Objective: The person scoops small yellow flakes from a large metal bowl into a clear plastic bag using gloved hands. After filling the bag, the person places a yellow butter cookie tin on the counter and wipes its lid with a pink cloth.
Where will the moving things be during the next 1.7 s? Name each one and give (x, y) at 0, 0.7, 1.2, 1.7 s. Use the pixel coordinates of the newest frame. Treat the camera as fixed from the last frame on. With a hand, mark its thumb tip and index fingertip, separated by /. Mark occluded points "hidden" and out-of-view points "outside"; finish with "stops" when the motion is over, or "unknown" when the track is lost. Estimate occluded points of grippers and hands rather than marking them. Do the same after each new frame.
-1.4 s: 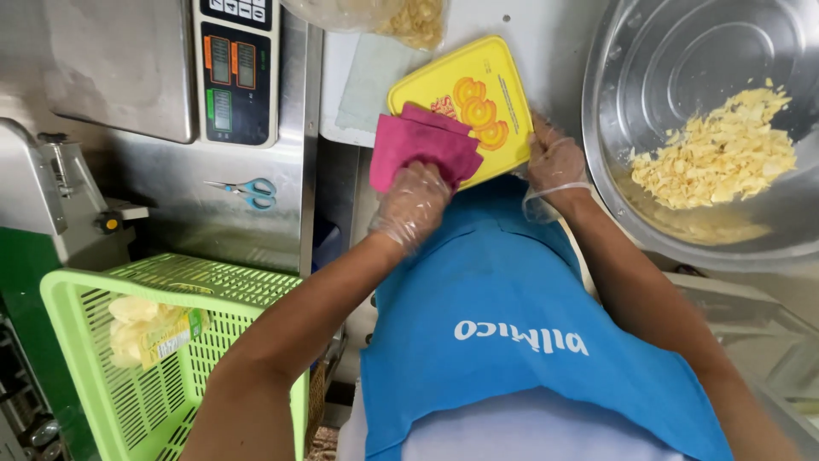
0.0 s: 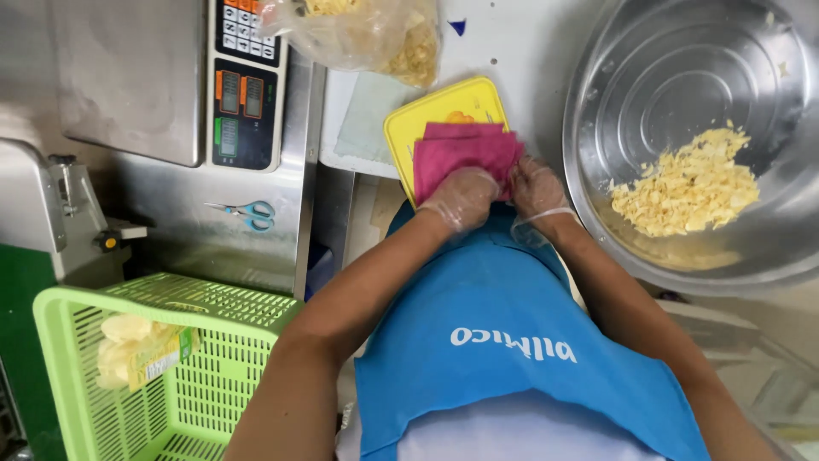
pink cloth: (463, 156) outside outside hidden
left hand: (488, 193)/(497, 192) outside (207, 132)/(191, 117) (393, 129)/(393, 108)
right hand: (516, 172)/(511, 161) (510, 166)/(511, 144) (510, 164)/(513, 156) (517, 177)/(523, 149)

